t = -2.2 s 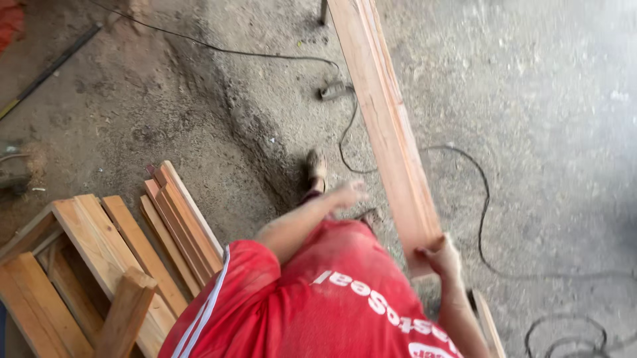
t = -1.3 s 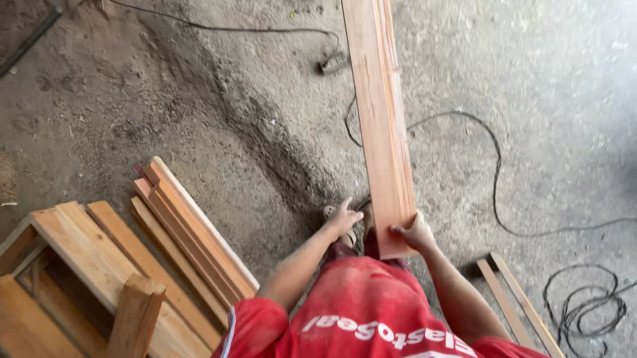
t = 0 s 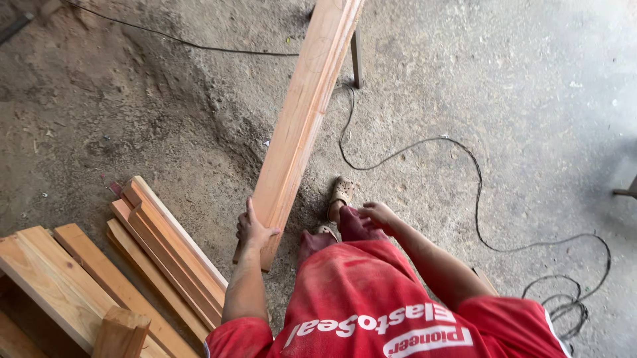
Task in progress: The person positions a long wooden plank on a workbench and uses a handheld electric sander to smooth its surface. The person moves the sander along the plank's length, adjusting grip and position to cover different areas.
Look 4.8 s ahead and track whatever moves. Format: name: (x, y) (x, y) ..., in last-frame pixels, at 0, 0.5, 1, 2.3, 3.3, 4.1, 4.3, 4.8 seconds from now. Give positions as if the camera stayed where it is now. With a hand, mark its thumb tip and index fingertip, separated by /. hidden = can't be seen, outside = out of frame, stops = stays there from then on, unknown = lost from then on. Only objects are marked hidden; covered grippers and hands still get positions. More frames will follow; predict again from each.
long wooden plank: (308, 109) (301, 84) (297, 48) outside outside outside outside outside
left hand: (278, 232)/(247, 198) (237, 222)/(210, 184) (189, 190)/(168, 150) outside outside outside outside outside
right hand: (358, 211)/(363, 205) (317, 119)/(332, 114) (295, 36)/(312, 50) outside outside outside outside outside

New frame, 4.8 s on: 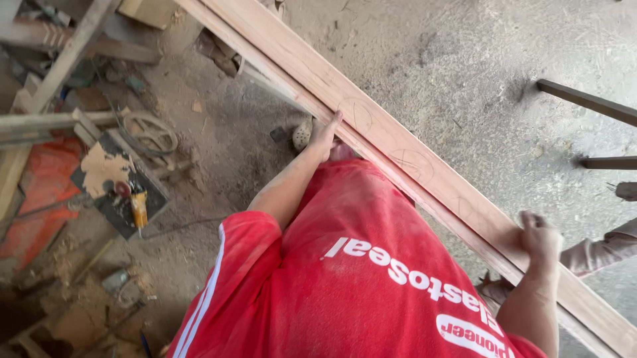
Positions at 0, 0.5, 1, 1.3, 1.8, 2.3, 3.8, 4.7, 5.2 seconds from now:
long wooden plank: (403, 164) (374, 135) (317, 111) (310, 120) (294, 165) (249, 309) stops
yellow and black electric sander: (135, 203) (135, 203) (135, 203) (135, 203) (135, 203) hidden (208, 210) outside outside
left hand: (341, 112)/(328, 110) (331, 99)/(311, 102) (282, 43)/(269, 49) (302, 64)/(276, 67) (308, 136)/(294, 122) (265, 232)/(280, 231) (209, 224)/(210, 213) outside outside
right hand: (524, 208)/(537, 210) (494, 208)/(497, 213) (437, 184)/(440, 198) (429, 206)/(419, 214) (417, 229)/(420, 226) (389, 139)/(400, 121) (265, 289)/(277, 280) outside outside

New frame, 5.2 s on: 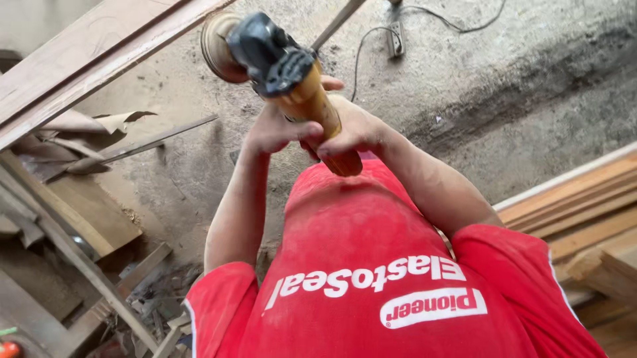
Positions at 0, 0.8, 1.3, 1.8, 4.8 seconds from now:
yellow and black electric sander: (294, 89) outside outside outside outside
left hand: (321, 135)/(328, 80) (287, 149)/(275, 144) outside outside unknown
right hand: (319, 148)/(297, 121) outside outside outside outside

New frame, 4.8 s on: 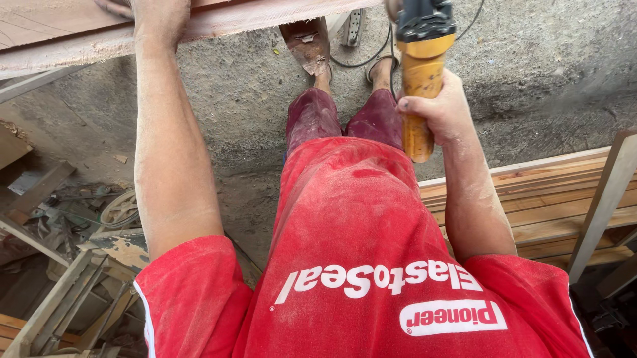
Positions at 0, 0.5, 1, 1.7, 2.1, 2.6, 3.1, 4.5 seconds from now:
yellow and black electric sander: (425, 60) (367, 68) (383, 66) (384, 70) (503, 45) outside (619, 34) (510, 55)
right hand: (403, 103)/(410, 78) (359, 115)/(363, 86) (372, 111)/(377, 81) (382, 116)/(384, 82) (490, 92)/(489, 60) outside (603, 81)/(600, 51) (484, 102)/(484, 82)

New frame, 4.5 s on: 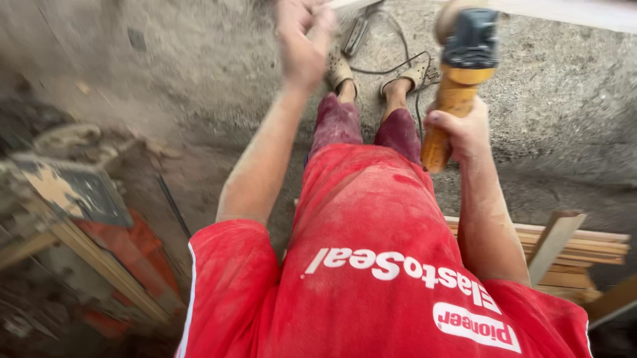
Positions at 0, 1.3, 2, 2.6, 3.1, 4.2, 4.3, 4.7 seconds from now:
yellow and black electric sander: (461, 80) (351, 53) (586, 78) (442, 64) (486, 60) (595, 96) (615, 96) (486, 71)
left hand: (338, 33)/(339, 29) (349, 67)/(365, 65) (586, 102)/(572, 101) (445, 83)/(454, 78) (483, 82)/(486, 85) (594, 116)/(567, 118) (605, 120)/(572, 125) (485, 90)/(484, 91)
right hand: (430, 117)/(436, 100) (343, 88)/(349, 65) (575, 119)/(571, 99) (441, 103)/(437, 83) (467, 100)/(468, 81) (574, 127)/(574, 109) (587, 126)/(589, 110) (483, 110)/(482, 84)

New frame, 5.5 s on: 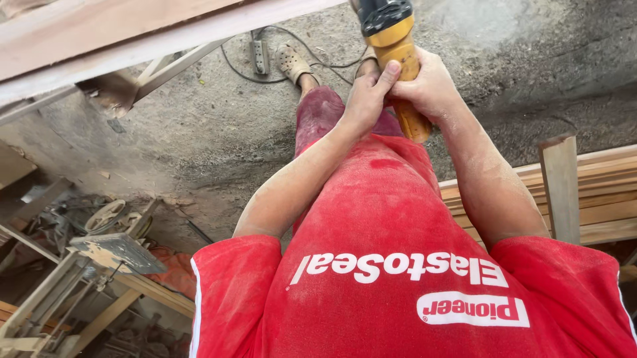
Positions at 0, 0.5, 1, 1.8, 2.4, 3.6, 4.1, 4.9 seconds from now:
long wooden plank: (149, 35) (149, 35) (149, 35) (149, 35) (149, 35) (149, 35) (149, 35) (107, 52)
yellow and black electric sander: (394, 48) (472, 36) (480, 33) (491, 37) (472, 35) (486, 37) (485, 42) (346, 68)
left hand: (392, 66)/(403, 75) (463, 58)/(457, 60) (473, 50)/(474, 57) (477, 58)/(470, 66) (460, 58)/(455, 67) (468, 61)/(459, 70) (328, 43)/(307, 20) outside
right hand: (385, 85)/(386, 64) (456, 73)/(457, 50) (475, 68)/(473, 44) (476, 73)/(475, 51) (466, 73)/(463, 48) (471, 72)/(468, 52) (456, 77)/(461, 54) (330, 96)/(340, 76)

